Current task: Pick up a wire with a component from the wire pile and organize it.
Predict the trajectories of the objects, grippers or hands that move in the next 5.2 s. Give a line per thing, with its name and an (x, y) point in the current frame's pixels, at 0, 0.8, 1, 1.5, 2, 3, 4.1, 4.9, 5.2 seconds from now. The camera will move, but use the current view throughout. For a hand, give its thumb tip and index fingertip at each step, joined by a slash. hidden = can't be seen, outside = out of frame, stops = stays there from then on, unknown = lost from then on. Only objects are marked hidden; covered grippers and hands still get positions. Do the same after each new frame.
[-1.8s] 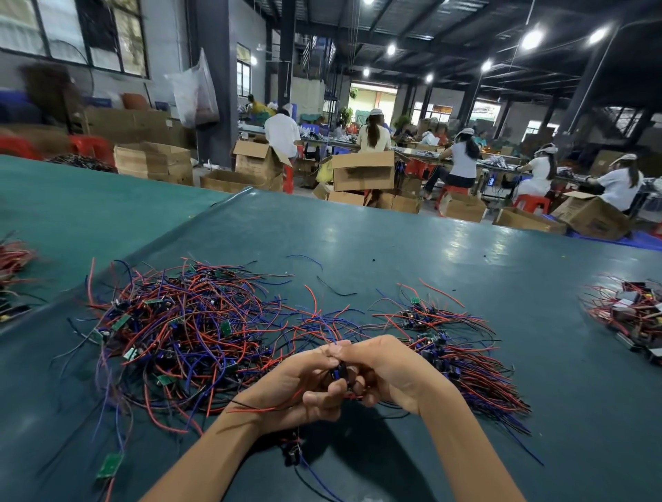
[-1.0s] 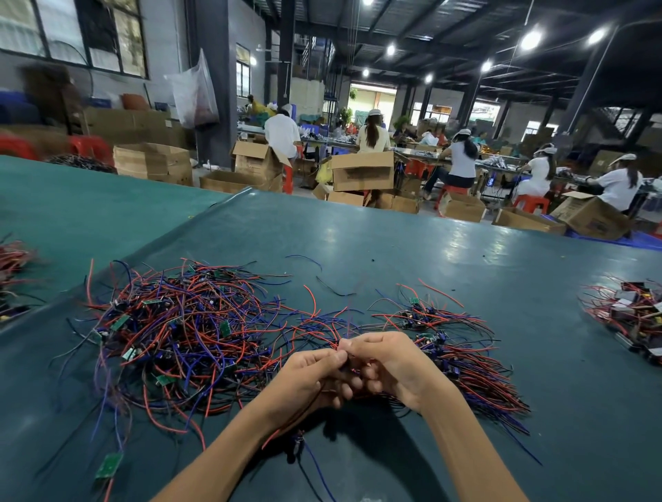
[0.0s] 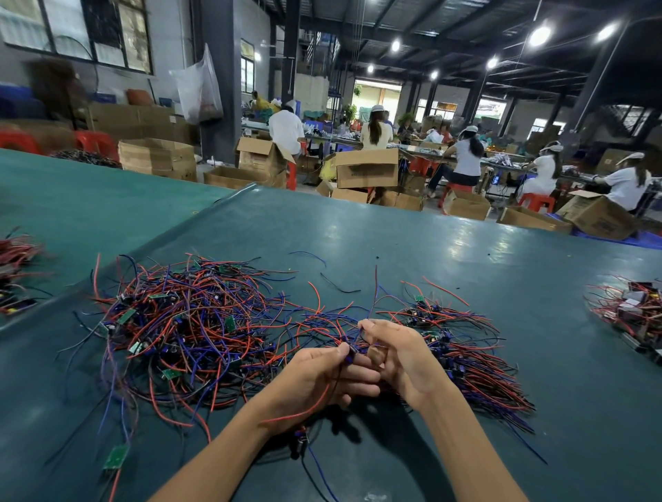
small green circuit board with red, blue and black wires: (350, 356) (344, 357) (343, 356) (342, 353) (321, 338) (308, 339) (334, 337) (434, 338) (441, 338)
left hand: (349, 342)/(373, 361) (353, 347)/(366, 366) (354, 348)/(366, 367) (349, 345)/(366, 362) (320, 319)/(344, 319) (307, 315)/(327, 325) (313, 320)/(322, 317) (377, 327)/(373, 331) (375, 330)/(375, 333)
right hand: (360, 324)/(361, 329) (374, 293)/(372, 299) (375, 285)/(373, 291) (381, 264)/(375, 270) (331, 343)/(326, 357) (334, 390)/(347, 427) (424, 377)/(414, 388) (519, 340)/(535, 357) (509, 354)/(521, 366)

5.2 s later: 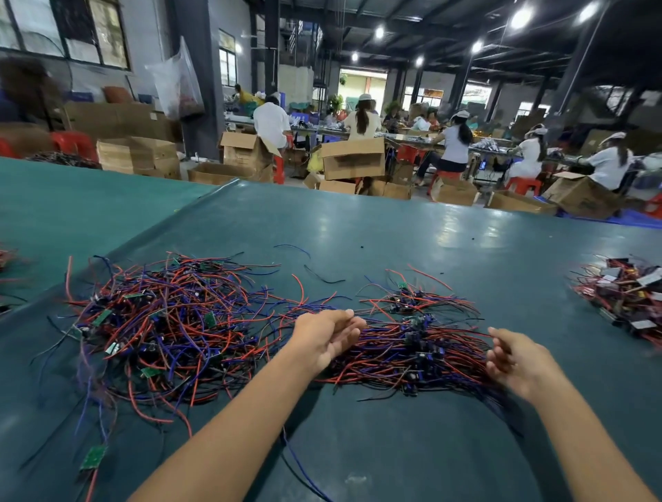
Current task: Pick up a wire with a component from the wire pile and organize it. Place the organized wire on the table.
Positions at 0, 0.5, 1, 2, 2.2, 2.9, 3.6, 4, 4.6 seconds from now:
small green circuit board with red, blue and black wires: (283, 433) (283, 433) (283, 433) (312, 393) (318, 389) (342, 293) (316, 337) (325, 330) (328, 329)
left hand: (355, 318)/(355, 321) (318, 313)/(318, 317) (254, 302)/(255, 298) (246, 333)/(248, 331) (246, 335)/(248, 332) (296, 288)/(303, 306) (301, 306)/(287, 305) (317, 329)/(314, 332) (329, 338)/(325, 338)
right hand: (488, 334)/(498, 345) (485, 326)/(498, 340) (345, 315)/(347, 298) (294, 415)/(307, 393) (299, 379)/(301, 372) (336, 279)/(329, 277) (308, 323)/(305, 321) (323, 315)/(322, 311) (323, 322)/(321, 316)

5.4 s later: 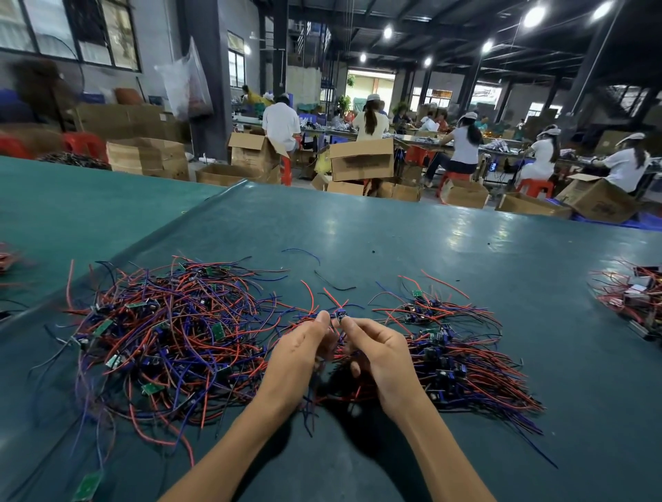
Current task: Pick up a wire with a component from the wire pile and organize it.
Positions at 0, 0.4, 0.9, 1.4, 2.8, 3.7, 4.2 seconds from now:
small green circuit board with red, blue and black wires: (337, 323) (328, 331) (317, 341) (281, 317) (335, 350) (329, 341) (297, 312)
left hand: (325, 312)/(342, 343) (338, 321)/(349, 324) (323, 319)/(339, 331) (281, 305)/(296, 314) (340, 329)/(361, 344) (325, 325)/(347, 329) (288, 302)/(301, 289)
right hand: (342, 322)/(333, 328) (328, 327)/(315, 338) (317, 333)/(316, 357) (329, 382)/(336, 414) (336, 331)/(342, 359) (387, 266)/(376, 277) (347, 329)/(340, 319)

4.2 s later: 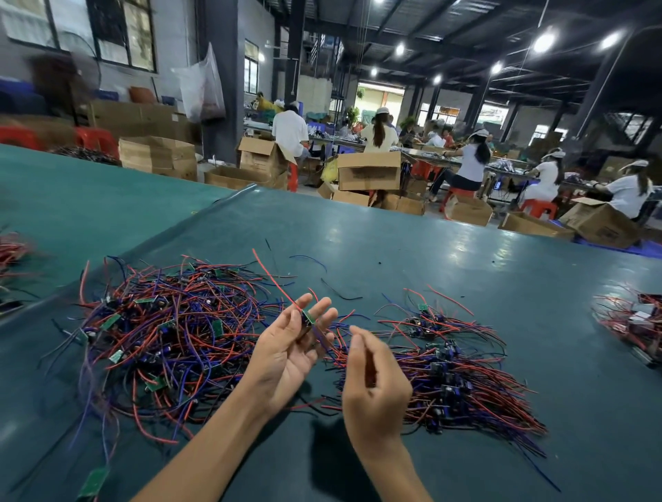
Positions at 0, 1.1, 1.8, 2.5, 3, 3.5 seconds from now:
small green circuit board with red, blue and black wires: (307, 319) (306, 320) (314, 323) (443, 354) (441, 348) (441, 348)
left hand: (300, 309)/(313, 297) (301, 320)/(309, 294) (302, 312)/(313, 307) (349, 354)/(356, 345) (350, 359)/(359, 348) (342, 353)/(351, 343)
right hand: (359, 339)/(352, 329) (317, 366)/(323, 342) (358, 360)/(351, 373) (510, 359)/(507, 354) (496, 362)/(495, 359) (505, 348)/(502, 334)

